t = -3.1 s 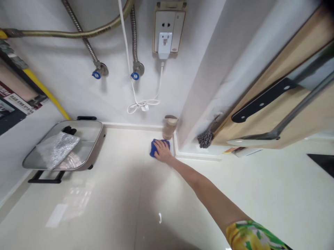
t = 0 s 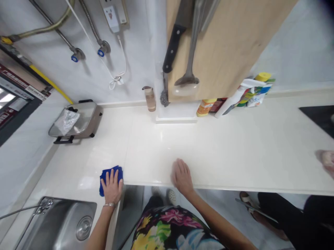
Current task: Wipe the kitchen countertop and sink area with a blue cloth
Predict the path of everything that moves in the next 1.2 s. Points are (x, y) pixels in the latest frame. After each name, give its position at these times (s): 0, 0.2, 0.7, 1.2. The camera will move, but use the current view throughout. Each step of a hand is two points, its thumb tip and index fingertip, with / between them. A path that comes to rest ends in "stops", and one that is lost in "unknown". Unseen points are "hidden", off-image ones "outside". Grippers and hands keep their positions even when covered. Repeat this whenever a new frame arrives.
blue cloth: (111, 180) (124, 166) (161, 147) (124, 138)
left hand: (121, 179)/(118, 171) (134, 170)/(132, 160) (171, 157)/(171, 145) (131, 142)/(132, 134)

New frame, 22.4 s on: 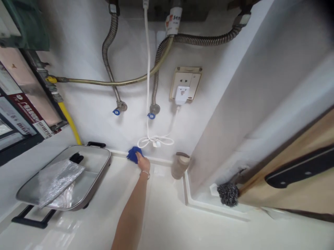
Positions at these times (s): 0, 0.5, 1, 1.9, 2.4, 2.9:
blue cloth: (135, 155) (148, 160) (162, 176) outside outside outside
left hand: (143, 158)/(137, 150) (154, 168)/(155, 158) (163, 187)/(169, 181) outside outside/(168, 242) outside/(157, 241)

